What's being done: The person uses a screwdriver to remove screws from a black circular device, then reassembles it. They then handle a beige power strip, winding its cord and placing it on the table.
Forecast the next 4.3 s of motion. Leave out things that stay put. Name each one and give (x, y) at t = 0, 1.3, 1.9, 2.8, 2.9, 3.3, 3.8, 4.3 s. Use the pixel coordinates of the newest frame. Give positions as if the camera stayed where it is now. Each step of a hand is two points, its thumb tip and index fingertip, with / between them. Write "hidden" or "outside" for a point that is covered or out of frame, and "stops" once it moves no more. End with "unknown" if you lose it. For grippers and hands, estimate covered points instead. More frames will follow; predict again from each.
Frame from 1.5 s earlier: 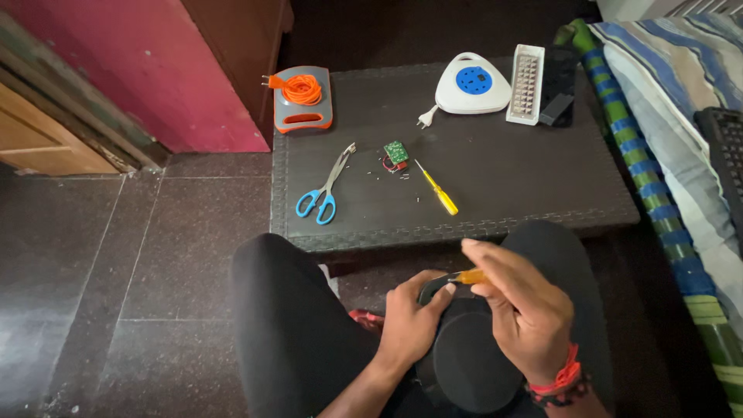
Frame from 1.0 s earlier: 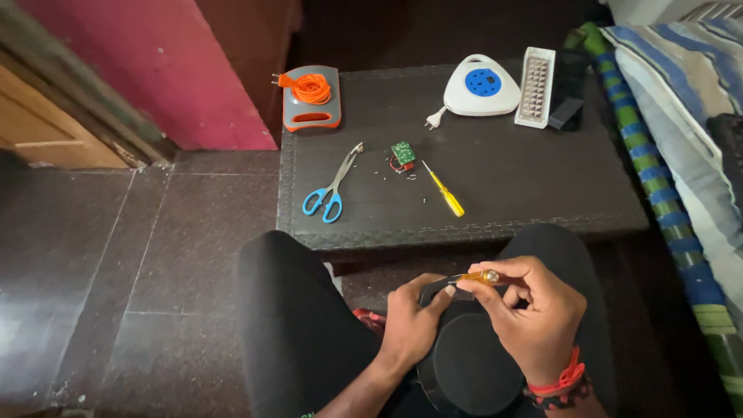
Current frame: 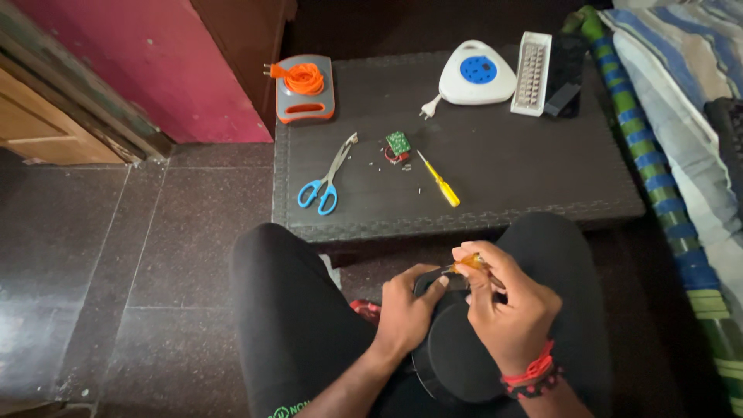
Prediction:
black round extension reel: (467, 348) (389, 187) (392, 241) (321, 222) (327, 226) (366, 233) (391, 242) (393, 239)
short orange screwdriver: (467, 265) (475, 177) stops
left hand: (444, 280)/(441, 269) (361, 215)/(349, 205) (376, 209)/(372, 215) (291, 200)/(283, 198) (303, 204)/(289, 199) (353, 215)/(345, 200) (384, 224)/(370, 208) (408, 231)/(390, 209)
right hand: (470, 259)/(473, 242) (421, 178)/(409, 167) (417, 197)/(401, 197) (425, 201)/(428, 191) (420, 198)/(424, 190) (414, 194)/(417, 191) (475, 154)/(475, 146) (392, 221)/(392, 211)

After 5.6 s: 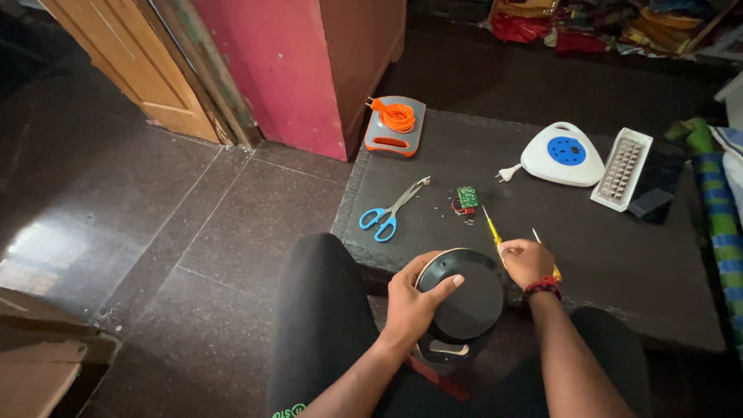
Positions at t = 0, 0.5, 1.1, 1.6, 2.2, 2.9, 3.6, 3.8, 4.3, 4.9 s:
black round extension reel: (462, 298) (464, 284) (441, 237) (498, 213) (414, 279) (382, 243) (331, 216) (325, 214) (334, 211) (336, 221)
small green circuit board: (467, 199) (467, 199) (467, 199) (467, 199) (467, 199) (484, 193) (499, 192) stops
left hand: (460, 280)/(451, 257) (453, 262)/(448, 241) (400, 229)/(425, 221) (450, 238)/(450, 231) (412, 242)/(406, 242) (364, 229)/(359, 227) (310, 206)/(307, 204) (305, 205)/(303, 202) (314, 204)/(312, 193) (295, 214)/(311, 202)
right hand: (504, 250)/(504, 248) (506, 227)/(486, 233) (454, 257)/(443, 231) (494, 230)/(520, 213) (457, 240)/(443, 247) (464, 223)/(479, 201) (442, 217)/(441, 213) (427, 220)/(429, 214) (399, 239)/(401, 229) (407, 250)/(405, 248)

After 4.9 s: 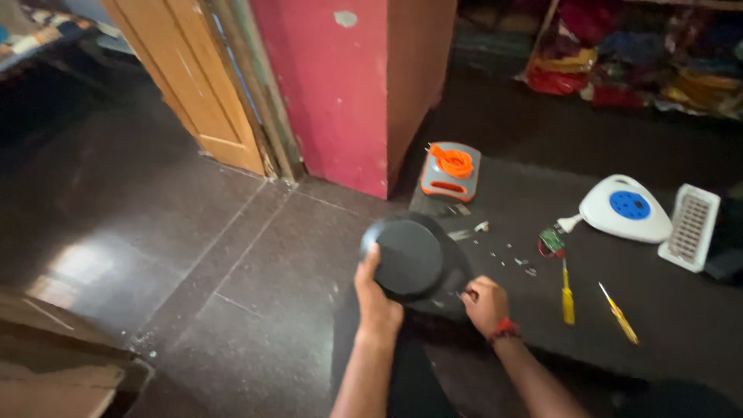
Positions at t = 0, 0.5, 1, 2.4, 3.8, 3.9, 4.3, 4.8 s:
black round extension reel: (407, 258) (393, 262) (409, 270) (585, 388) (569, 384) (569, 383) (540, 352) (546, 352)
long yellow screwdriver: (567, 295) (567, 295) (567, 295) (567, 295) (567, 295) (567, 295) (567, 295) (583, 289)
left hand: (370, 247)/(383, 237) (362, 253)/(368, 242) (379, 253)/(395, 249) (591, 376)/(581, 342) (586, 389)/(581, 333) (585, 386)/(579, 333) (543, 329)/(527, 311) (542, 334)/(528, 309)
right hand: (463, 293)/(461, 291) (457, 292)/(460, 291) (535, 268)/(535, 263) (634, 349)/(635, 336) (584, 358)/(588, 347) (603, 351)/(598, 342) (594, 315)/(596, 316) (563, 302)/(576, 295)

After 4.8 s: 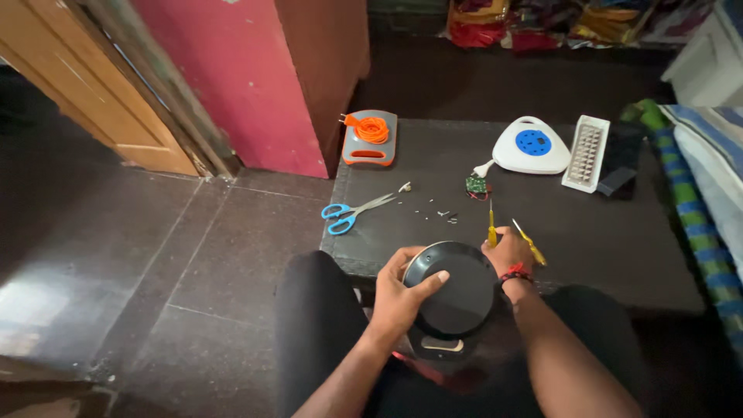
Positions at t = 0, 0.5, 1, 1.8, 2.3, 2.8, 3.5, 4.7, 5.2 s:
black round extension reel: (450, 293) (446, 305) (473, 329) (491, 354) (489, 355) (488, 357) (483, 346) (460, 325) (451, 314)
long yellow screwdriver: (491, 228) (532, 216) (574, 271) hidden hidden hidden (600, 320) (533, 306) (524, 295)
left hand: (444, 277)/(433, 257) (438, 275)/(430, 264) (472, 306)/(466, 282) (491, 334)/(489, 307) (492, 332)/(489, 308) (493, 327)/(490, 303) (485, 314)/(483, 293) (461, 294)/(454, 272) (455, 288)/(445, 264)
right hand: (485, 243)/(496, 233) (546, 234)/(537, 225) (607, 247)/(580, 233) (559, 309)/(560, 273) (544, 310)/(540, 261) (519, 304)/(525, 279) (499, 294)/(528, 278) (480, 277)/(488, 258) (479, 269)/(482, 236)

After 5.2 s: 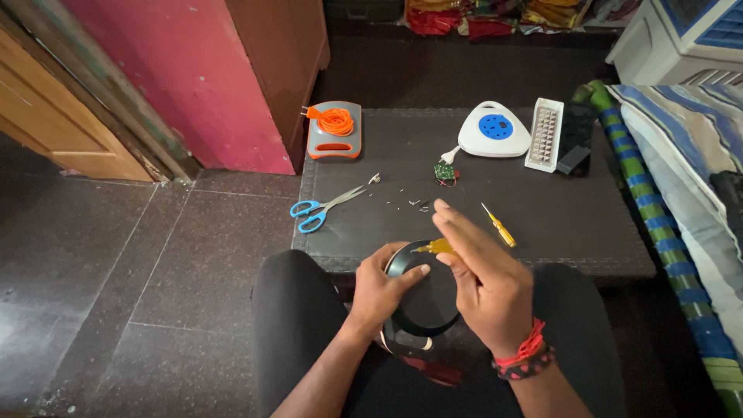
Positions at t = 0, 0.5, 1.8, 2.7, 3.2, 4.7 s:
black round extension reel: (424, 295) (416, 291) (457, 382) (461, 400) stops
long yellow screwdriver: (437, 246) (442, 249) (521, 258) (535, 286) (561, 302) (543, 305)
left hand: (426, 269)/(416, 247) (421, 270)/(411, 246) (467, 358)/(482, 331) (478, 374)/(490, 347) (481, 385)/(491, 354) (477, 375)/(484, 345)
right hand: (443, 247)/(442, 214) (434, 249)/(450, 234) (580, 280)/(613, 249) (540, 315)/(522, 297) (546, 326)/(531, 312) (495, 328)/(504, 304)

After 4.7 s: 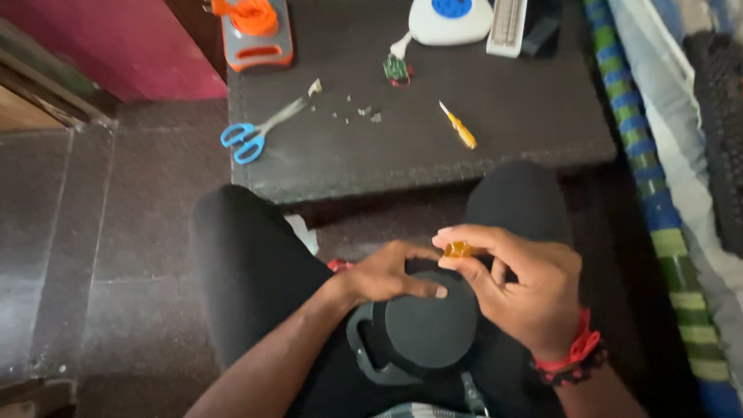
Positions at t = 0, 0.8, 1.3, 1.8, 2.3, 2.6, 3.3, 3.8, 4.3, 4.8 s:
black round extension reel: (424, 323) (345, 213) (335, 206) (329, 198) (315, 183) (275, 175) (284, 174) (289, 164) (285, 161) (303, 160)
long yellow screwdriver: (457, 250) (298, 167) (295, 178) (340, 166) (405, 165) (364, 156) (364, 156) (360, 140) (375, 77) (392, 41)
left hand: (438, 297)/(447, 266) (349, 189)/(332, 165) (336, 182)/(320, 161) (337, 177)/(318, 155) (293, 161)/(276, 161) (253, 162)/(239, 162) (269, 177)/(250, 169) (273, 163)/(264, 148) (250, 160)/(257, 152) (292, 152)/(256, 147)
right hand: (446, 255)/(454, 228) (364, 162)/(347, 146) (358, 176)/(372, 165) (371, 151)/(378, 180) (395, 200)/(419, 179) (391, 212)/(401, 188) (386, 174)/(397, 153) (377, 151)/(395, 153) (369, 99)/(373, 109) (388, 73)/(396, 82)

